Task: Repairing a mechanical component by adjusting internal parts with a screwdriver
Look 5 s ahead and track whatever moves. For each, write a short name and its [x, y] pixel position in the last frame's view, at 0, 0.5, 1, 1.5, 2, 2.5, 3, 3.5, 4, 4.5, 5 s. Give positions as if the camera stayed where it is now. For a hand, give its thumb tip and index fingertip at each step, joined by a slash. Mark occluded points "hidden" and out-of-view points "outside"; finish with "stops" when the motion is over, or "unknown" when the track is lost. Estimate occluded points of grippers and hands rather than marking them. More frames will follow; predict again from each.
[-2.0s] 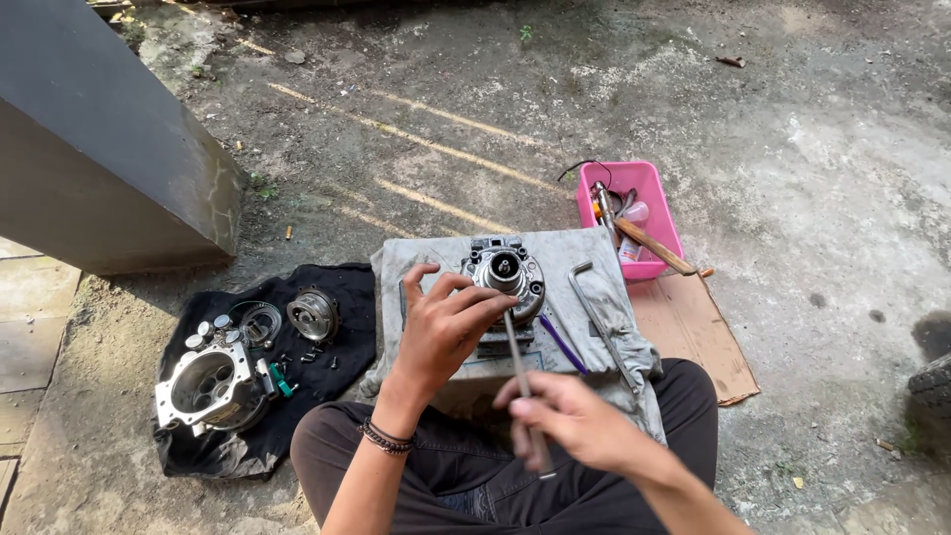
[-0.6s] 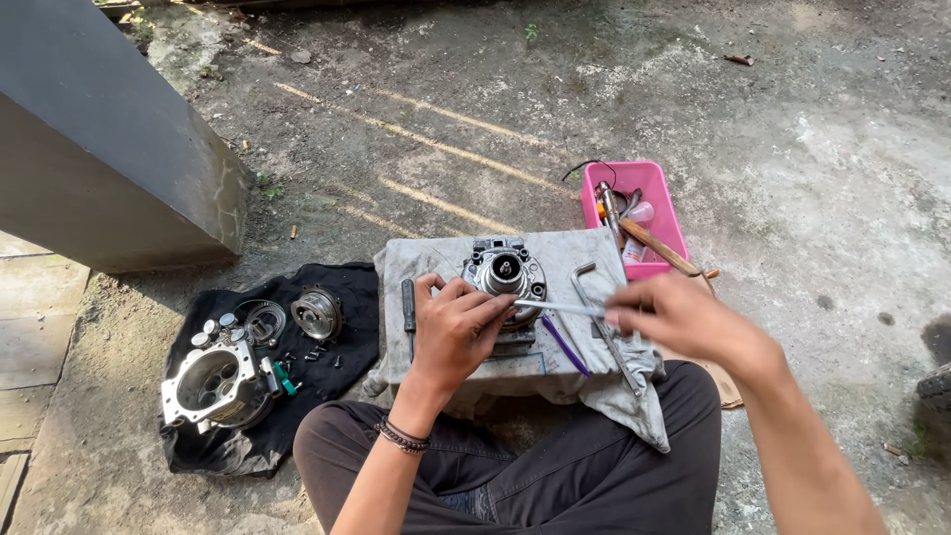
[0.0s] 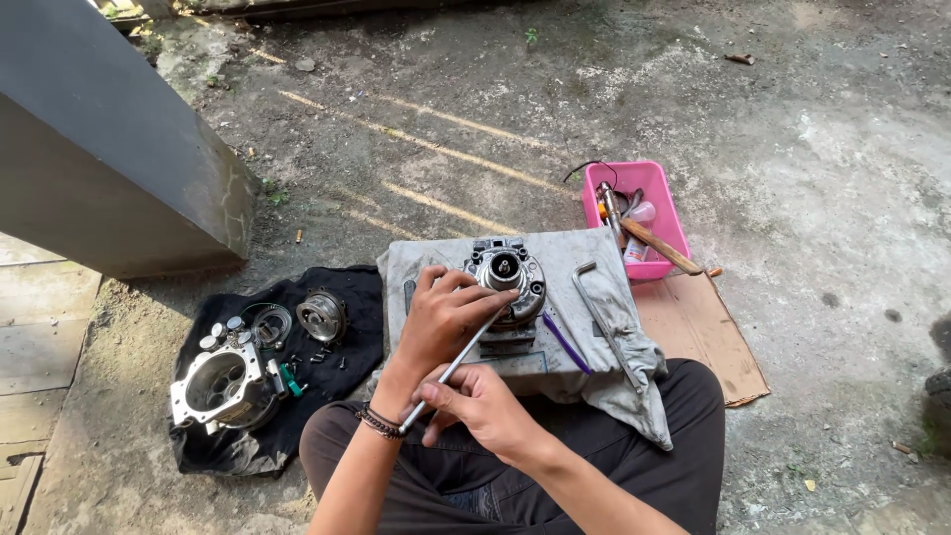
long silver hex key: [453, 367] [566, 346] [577, 291] [561, 271] [546, 261] [539, 264] [513, 391] [466, 389] [576, 305] [566, 281] [558, 277]
left hand: [500, 312]/[514, 291] [499, 306]/[508, 294] [510, 296]/[510, 293] [507, 298]/[513, 293] [510, 293]/[509, 294] [511, 301]/[510, 300] [497, 320]/[507, 304] [491, 321]/[510, 296] [507, 298]/[511, 294] stops
right hand: [426, 387]/[414, 401] [589, 375]/[576, 376] [612, 293]/[601, 291] [588, 258]/[586, 258] [569, 245]/[568, 245] [563, 246]/[560, 246] [514, 430]/[516, 439] [445, 426]/[438, 437] [615, 317]/[604, 313] [602, 279]/[591, 279] [589, 266]/[579, 267]

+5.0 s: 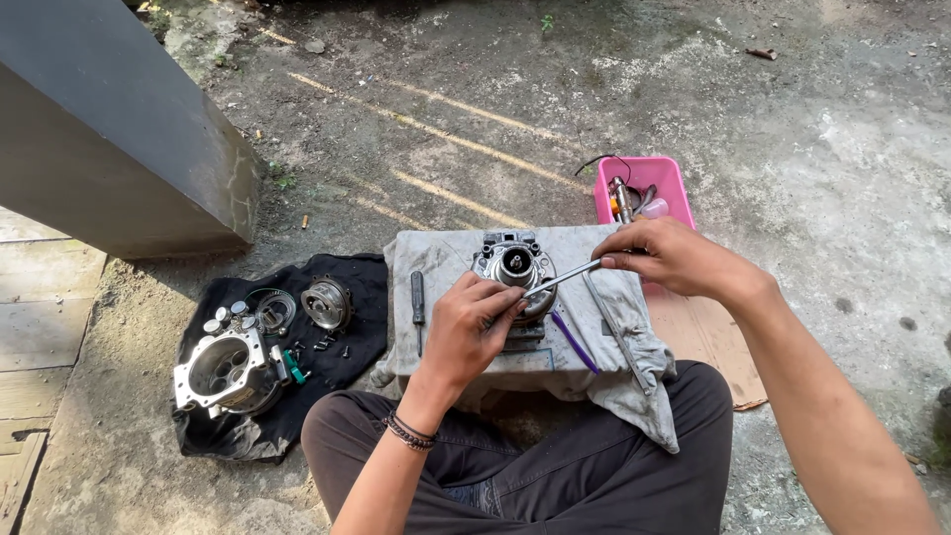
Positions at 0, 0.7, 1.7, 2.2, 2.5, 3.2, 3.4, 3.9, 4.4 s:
long silver hex key: [572, 273] [552, 264] [469, 375] [594, 320] [590, 300] [556, 382] [482, 375] [513, 395] [594, 314]
right hand: [605, 264]/[594, 264] [583, 244]/[569, 242] [440, 406]/[431, 419] [630, 337]/[611, 335] [626, 311]/[611, 312] [556, 419]/[577, 456] [459, 406]/[447, 437] [495, 433]/[502, 459] [637, 329]/[637, 328]

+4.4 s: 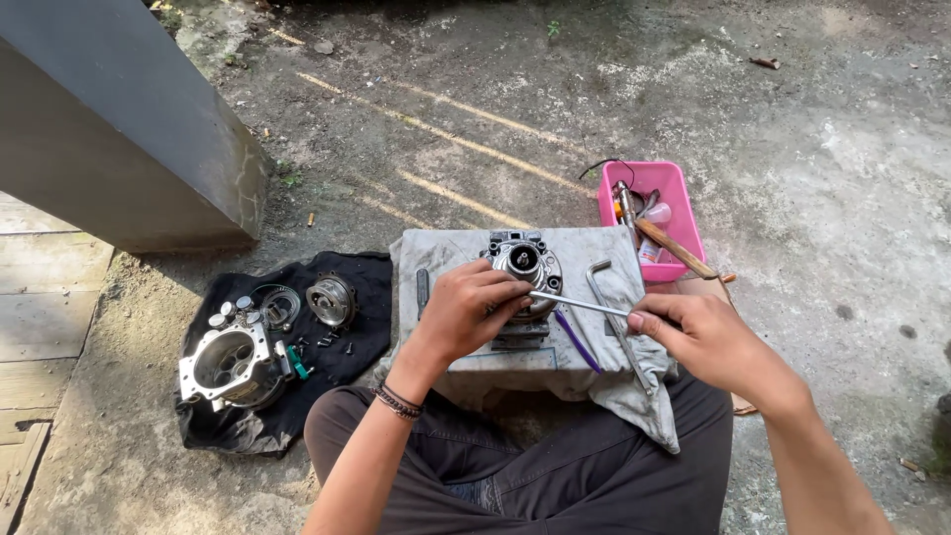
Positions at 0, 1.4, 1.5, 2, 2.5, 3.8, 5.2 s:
long silver hex key: [593, 308] [513, 380] [562, 376] [589, 289] [580, 270] [524, 388] [584, 282]
left hand: [523, 300]/[529, 289] [509, 297]/[540, 272] [510, 304]/[531, 290] stops
right hand: [635, 322]/[635, 322] [500, 416]/[511, 440] [565, 406]/[588, 433] [630, 290]/[641, 295] [612, 258]/[620, 263] [523, 433]/[522, 450] [627, 279]/[618, 282]

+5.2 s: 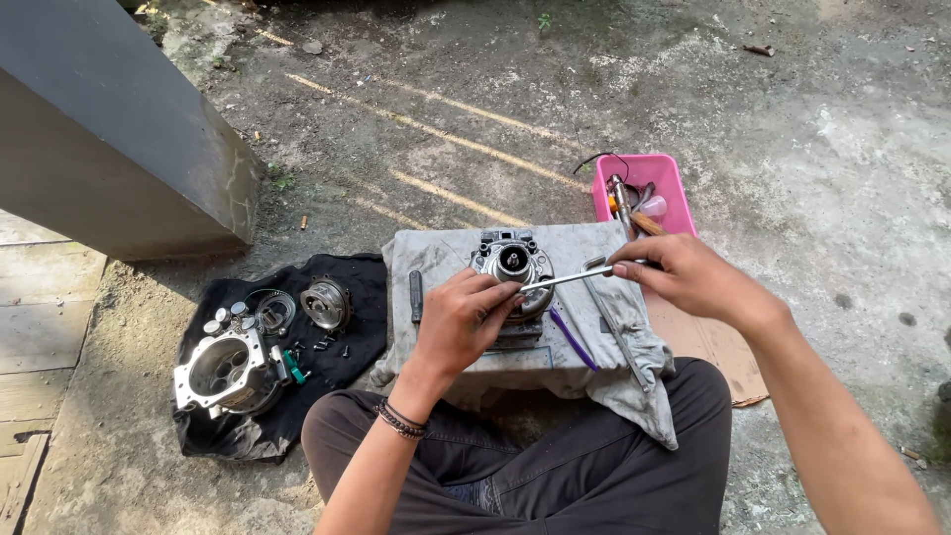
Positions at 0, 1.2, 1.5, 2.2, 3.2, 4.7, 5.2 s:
long silver hex key: [578, 276] [583, 331] [501, 383] [571, 353] [564, 265] [539, 385] [588, 300]
left hand: [517, 293]/[521, 290] [516, 304]/[519, 301] [505, 317]/[520, 298] [504, 311]/[518, 296] [517, 300]/[521, 297] [505, 314]/[525, 296] [518, 303]/[523, 295]
right hand: [620, 271]/[613, 275] [624, 360]/[624, 375] [486, 428]/[493, 436] [598, 396]/[587, 400] [598, 244]/[591, 245] [544, 430]/[534, 437] [633, 307]/[626, 302]

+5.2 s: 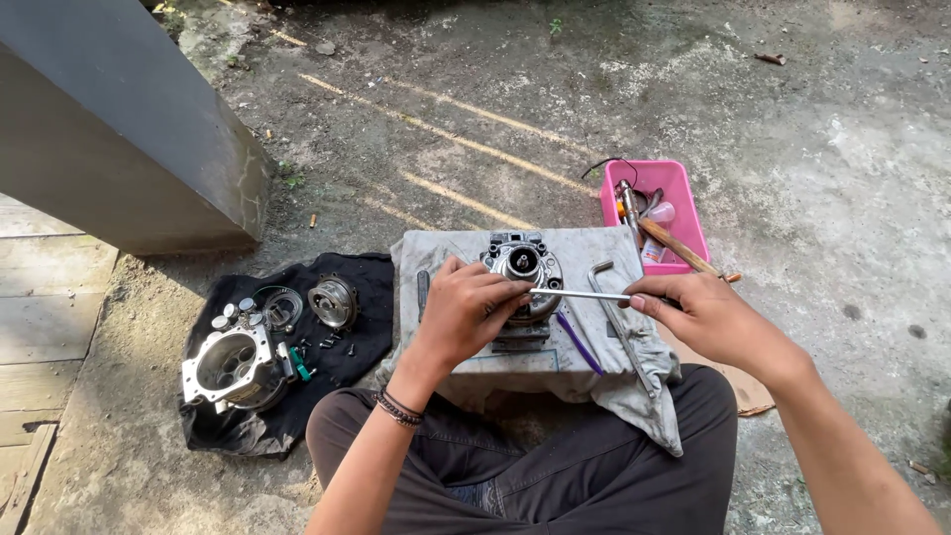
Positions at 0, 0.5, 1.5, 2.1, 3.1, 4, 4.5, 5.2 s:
long silver hex key: [593, 296] [589, 286] [591, 302] [523, 384] [585, 279] [595, 320] [472, 361] [596, 301]
left hand: [523, 297]/[529, 289] [522, 297]/[527, 289] [525, 297]/[526, 298] [516, 317]/[531, 301] [522, 297]/[524, 288] [521, 306]/[525, 293] stops
right hand: [638, 303]/[631, 298] [633, 286]/[627, 289] [629, 305]/[632, 317] [516, 421]/[508, 434] [634, 277]/[623, 275] [634, 343]/[647, 356] [442, 388]/[430, 395] [640, 310]/[633, 310]

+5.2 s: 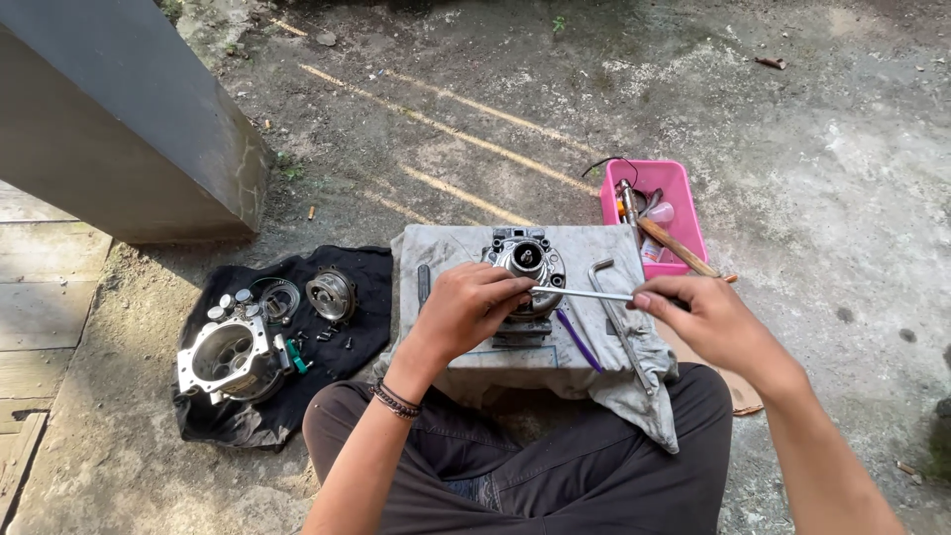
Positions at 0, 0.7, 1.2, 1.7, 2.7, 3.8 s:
long silver hex key: [596, 294] [572, 258] [577, 266] [521, 381] [594, 307] [565, 258]
right hand: [640, 304]/[632, 304] [608, 237]/[601, 236] [611, 250]/[609, 258] [517, 419]/[516, 439] [645, 318]/[642, 311] [599, 228]/[593, 232]

